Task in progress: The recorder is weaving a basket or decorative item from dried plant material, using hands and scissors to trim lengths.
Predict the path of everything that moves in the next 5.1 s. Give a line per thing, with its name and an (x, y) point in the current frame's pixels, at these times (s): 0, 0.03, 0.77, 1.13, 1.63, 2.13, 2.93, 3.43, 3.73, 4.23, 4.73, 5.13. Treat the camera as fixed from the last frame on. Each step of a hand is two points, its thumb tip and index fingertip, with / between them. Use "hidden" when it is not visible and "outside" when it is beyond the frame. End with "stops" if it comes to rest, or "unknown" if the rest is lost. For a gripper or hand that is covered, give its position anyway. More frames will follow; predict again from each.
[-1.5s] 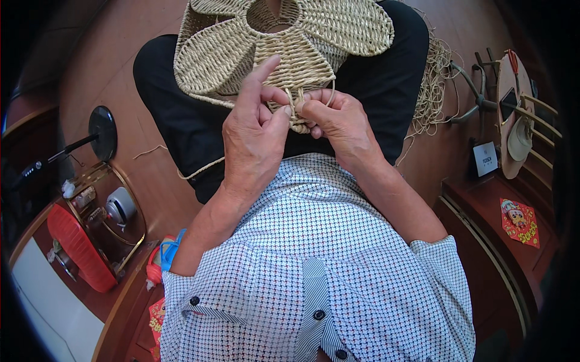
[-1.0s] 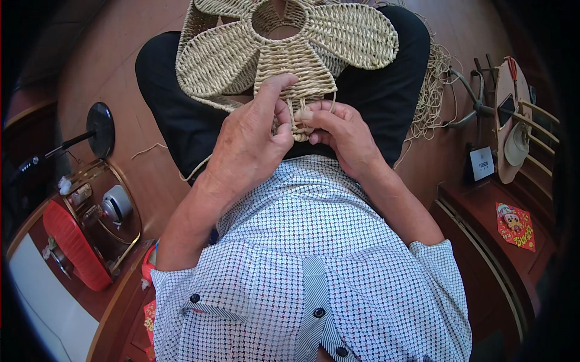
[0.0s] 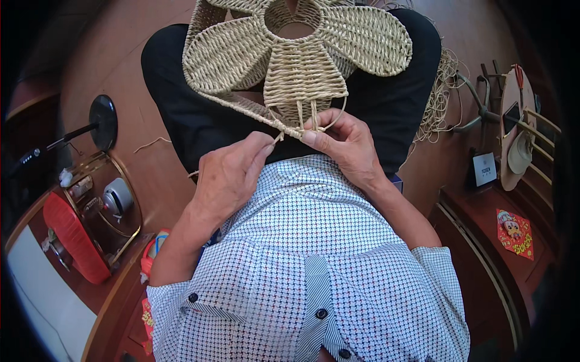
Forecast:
long twisted straw cord: (194, 174) (194, 174) (277, 137) (196, 161) (201, 159) (216, 138) (225, 139) (225, 141) (219, 146) (215, 153) (230, 136) (237, 132)
left hand: (266, 147)/(265, 138) (267, 151)/(266, 142) (263, 145)/(265, 145) (287, 126)/(286, 118) (283, 120)/(275, 114) (292, 122)/(289, 118) (291, 129)/(294, 126) (293, 129)/(293, 124) (293, 131)/(291, 124) (293, 130)/(291, 122) (318, 134)/(321, 117) (318, 131)/(322, 121)
right hand: (306, 135)/(306, 126) (306, 135)/(306, 127) (305, 134)/(307, 126) (306, 135)/(307, 126) (315, 138)/(305, 124) (318, 137)/(306, 125) (313, 120)/(311, 95) (313, 115)/(318, 92) (320, 113)/(333, 89) (331, 111)/(332, 96) (342, 112)/(334, 102) (356, 113)/(354, 110)

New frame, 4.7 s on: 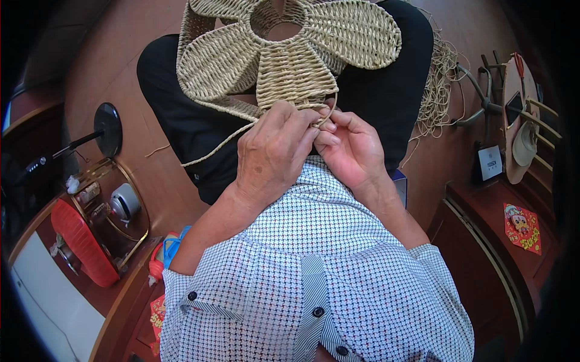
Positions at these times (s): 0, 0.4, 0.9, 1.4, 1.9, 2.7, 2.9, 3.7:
long twisted straw cord: (227, 139) (234, 135) (349, 102) (429, 139) (390, 109) (394, 111) (433, 124) (379, 94)
left hand: (312, 133)/(314, 116) (313, 131)/(316, 120) (323, 130)/(330, 122) (324, 125)/(325, 123) (315, 111)/(314, 108) (331, 125)/(328, 119) (336, 120)/(330, 116) (310, 106)/(304, 101)
right hand: (337, 110)/(329, 101) (351, 110)/(349, 107) (405, 123)/(403, 105) (511, 162)/(512, 168) (415, 146)/(402, 136) (441, 131)/(431, 110) (489, 153)/(488, 146) (320, 109)/(322, 96)

